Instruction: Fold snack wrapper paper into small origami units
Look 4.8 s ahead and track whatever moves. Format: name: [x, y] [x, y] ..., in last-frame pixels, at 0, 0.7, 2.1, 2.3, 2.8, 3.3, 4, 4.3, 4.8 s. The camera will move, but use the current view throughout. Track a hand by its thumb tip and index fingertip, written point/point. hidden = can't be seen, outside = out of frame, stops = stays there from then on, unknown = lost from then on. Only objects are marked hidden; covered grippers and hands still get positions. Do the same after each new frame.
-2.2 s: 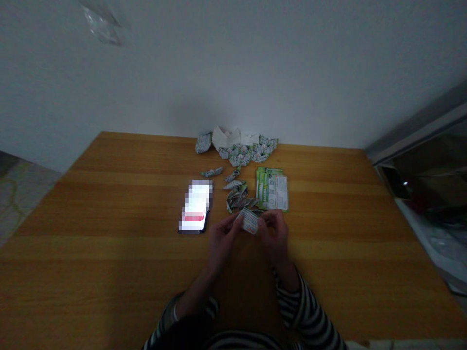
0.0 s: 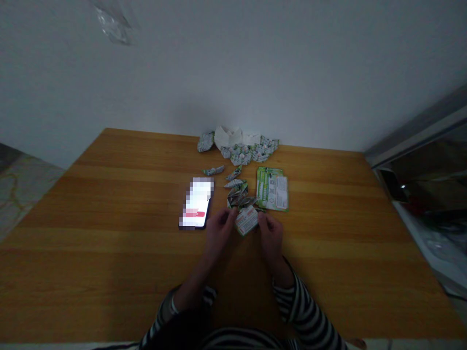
printed snack wrapper paper piece: [247, 220] [237, 245] [237, 240] [243, 226] [243, 222] [241, 219] [242, 223] stops
left hand: [239, 212]/[239, 217] [245, 234]/[246, 217] [237, 224]/[242, 224] [243, 226]/[247, 216] [244, 226]/[246, 220] [244, 218]/[241, 221] [243, 215]/[238, 223] [244, 217]/[238, 225] [246, 218]/[234, 208]
right hand: [259, 215]/[255, 227] [248, 241]/[244, 235] [247, 232]/[247, 234] [254, 220]/[252, 221] [253, 223]/[252, 221] [250, 223]/[250, 224] [252, 221]/[255, 218] [247, 222]/[248, 221] [249, 223]/[250, 235]

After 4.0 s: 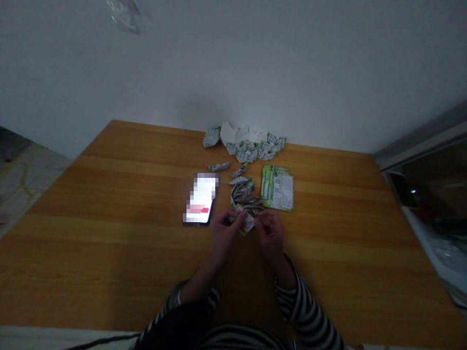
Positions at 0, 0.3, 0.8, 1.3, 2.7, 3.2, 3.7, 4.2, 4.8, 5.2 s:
printed snack wrapper paper piece: [246, 221] [246, 222] [245, 221] [245, 222] [245, 227] [256, 213] [257, 214] [260, 212] stops
left hand: [248, 213]/[242, 221] [249, 215]/[242, 223] [251, 217]/[239, 205] [252, 217]/[240, 200] [245, 215]/[239, 206] [247, 221]/[248, 215] [250, 219]/[249, 217] [253, 217]/[251, 219] [252, 217]/[246, 216] [254, 221]/[254, 211]
right hand: [256, 220]/[260, 217] [252, 221]/[252, 220] [253, 222]/[254, 233] [253, 222]/[254, 235] [255, 233]/[248, 214] [261, 221]/[257, 217] [260, 219]/[262, 226] [261, 216]/[264, 224] [261, 216]/[263, 224] [268, 212]/[269, 223]

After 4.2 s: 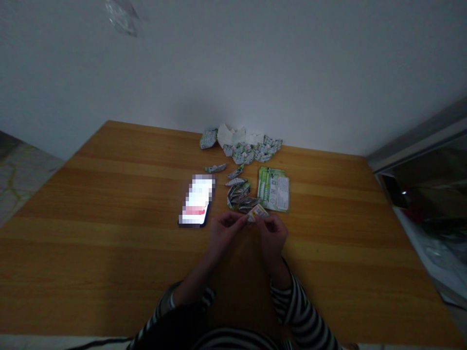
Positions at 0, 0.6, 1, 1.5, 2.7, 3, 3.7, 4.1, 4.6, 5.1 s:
printed snack wrapper paper piece: [256, 213] [256, 214] [257, 212] [257, 213] [254, 214] [258, 212] [238, 233] [252, 219] [250, 223] [247, 229]
left hand: [249, 218]/[247, 220] [248, 218]/[243, 217] [250, 222]/[250, 212] [246, 217]/[251, 226] [246, 216]/[249, 227] [248, 219]/[251, 214] [244, 216]/[237, 205] [247, 221]/[245, 218] [244, 220]/[245, 218] [246, 222]/[243, 234]
right hand: [257, 217]/[260, 225] [257, 217]/[259, 225] [264, 213]/[265, 224] [261, 215]/[262, 226] [254, 216]/[256, 205] [259, 215]/[258, 204] [244, 239]/[240, 219] [255, 218]/[258, 224] [254, 221]/[255, 221] [252, 228]/[249, 228]

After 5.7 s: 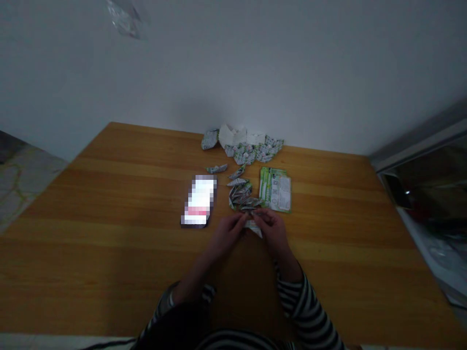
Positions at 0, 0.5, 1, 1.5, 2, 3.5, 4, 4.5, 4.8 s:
printed snack wrapper paper piece: [252, 225] [245, 218] [255, 221] [256, 216] [250, 223] [250, 221] [250, 221] [246, 224] [247, 216]
left hand: [249, 218]/[252, 223] [240, 214]/[242, 213] [250, 225]/[255, 214] [251, 222]/[258, 216] [250, 227]/[256, 225] [245, 221]/[248, 217] [250, 234]/[250, 210] [244, 220]/[248, 214] [245, 227]/[249, 217]
right hand: [253, 217]/[253, 214] [248, 226]/[247, 218] [260, 216]/[253, 213] [254, 218]/[250, 211] [252, 219]/[246, 214] [254, 219]/[246, 215] [253, 229]/[251, 207] [253, 221]/[247, 212] [256, 224]/[251, 219]

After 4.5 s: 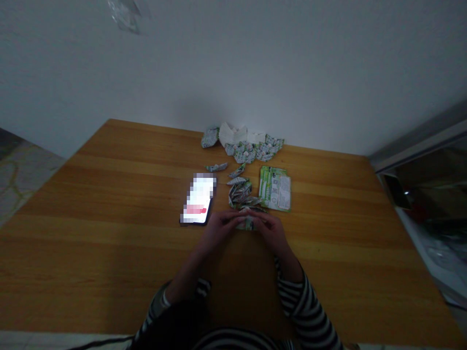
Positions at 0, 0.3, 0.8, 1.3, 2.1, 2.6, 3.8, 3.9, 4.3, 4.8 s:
printed snack wrapper paper piece: [247, 223] [247, 215] stops
left hand: [244, 219]/[248, 213] [245, 226]/[249, 216] [247, 227]/[251, 220] [242, 216]/[241, 217] [246, 221]/[245, 221] [242, 213]/[235, 209] [250, 224]/[248, 210] [249, 223]/[248, 209] stops
right hand: [253, 220]/[248, 211] [256, 223]/[252, 218] [257, 219]/[254, 218] [257, 218]/[255, 217] [254, 220]/[252, 220] [257, 214]/[260, 211] [262, 214]/[257, 206] [261, 215]/[255, 209] [256, 217]/[252, 209] [251, 223]/[251, 209]

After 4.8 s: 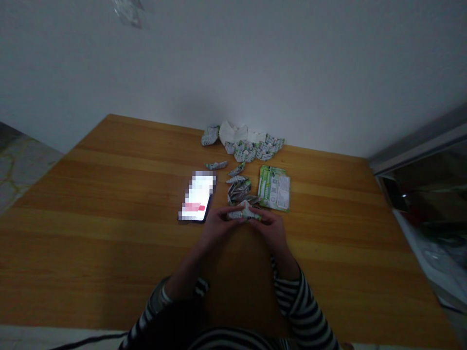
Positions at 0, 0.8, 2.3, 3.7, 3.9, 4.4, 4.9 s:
printed snack wrapper paper piece: [246, 212] [251, 220] [251, 232] [243, 216] [245, 215] [241, 215] [245, 216]
left hand: [246, 220]/[243, 206] [244, 224]/[249, 220] [252, 228]/[252, 237] [244, 217]/[248, 205] [245, 221]/[251, 204] [243, 211]/[243, 198] [243, 214]/[244, 213]
right hand: [249, 221]/[249, 208] [252, 220]/[248, 221] [256, 217]/[251, 220] [252, 218]/[245, 219] [252, 218]/[246, 221] [244, 221]/[240, 219] [244, 219]/[248, 215]

